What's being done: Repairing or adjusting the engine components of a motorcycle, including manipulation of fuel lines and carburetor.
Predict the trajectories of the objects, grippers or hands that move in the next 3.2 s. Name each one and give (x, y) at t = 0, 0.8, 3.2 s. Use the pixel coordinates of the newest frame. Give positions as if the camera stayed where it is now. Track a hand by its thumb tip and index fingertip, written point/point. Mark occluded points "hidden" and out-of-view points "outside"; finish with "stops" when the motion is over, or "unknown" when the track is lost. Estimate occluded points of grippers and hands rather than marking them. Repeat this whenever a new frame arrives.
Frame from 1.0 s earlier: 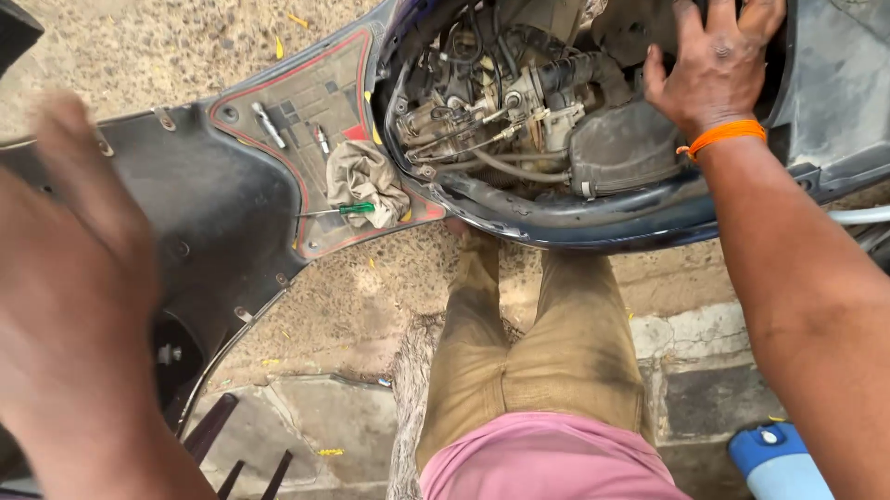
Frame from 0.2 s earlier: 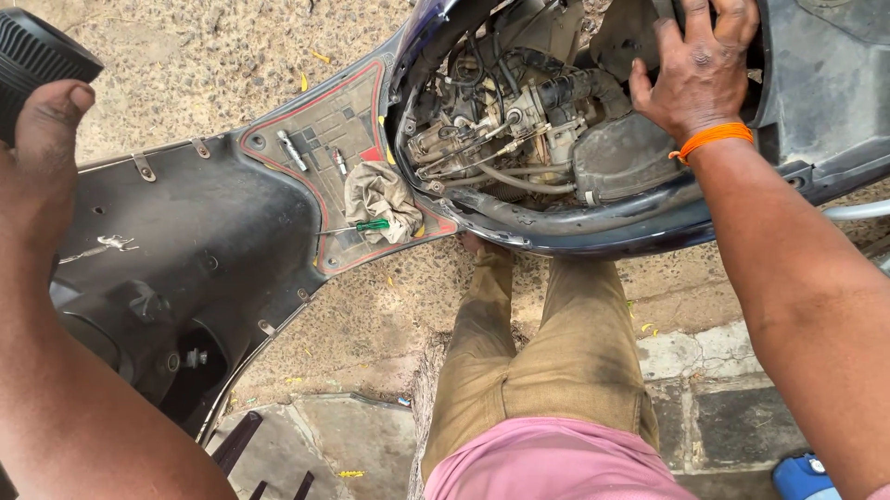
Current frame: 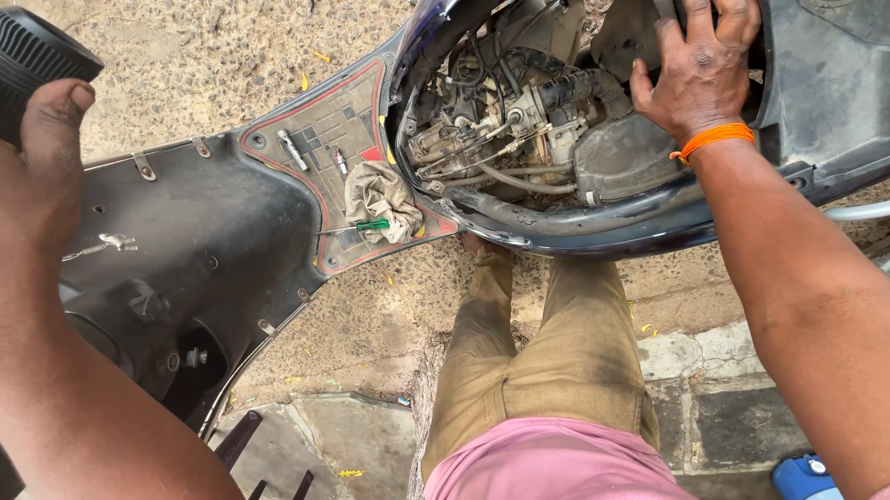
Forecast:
green-handled screwdriver: (357, 226) (357, 226) (276, 233)
crumpled beige rag: (381, 201) (381, 201) (304, 240)
left hand: (74, 101)/(77, 112) (76, 142)/(17, 124) (318, 267)/(289, 250)
right hand: (656, 72)/(673, 42) (659, 70)/(679, 39) (665, 112)/(693, 80)

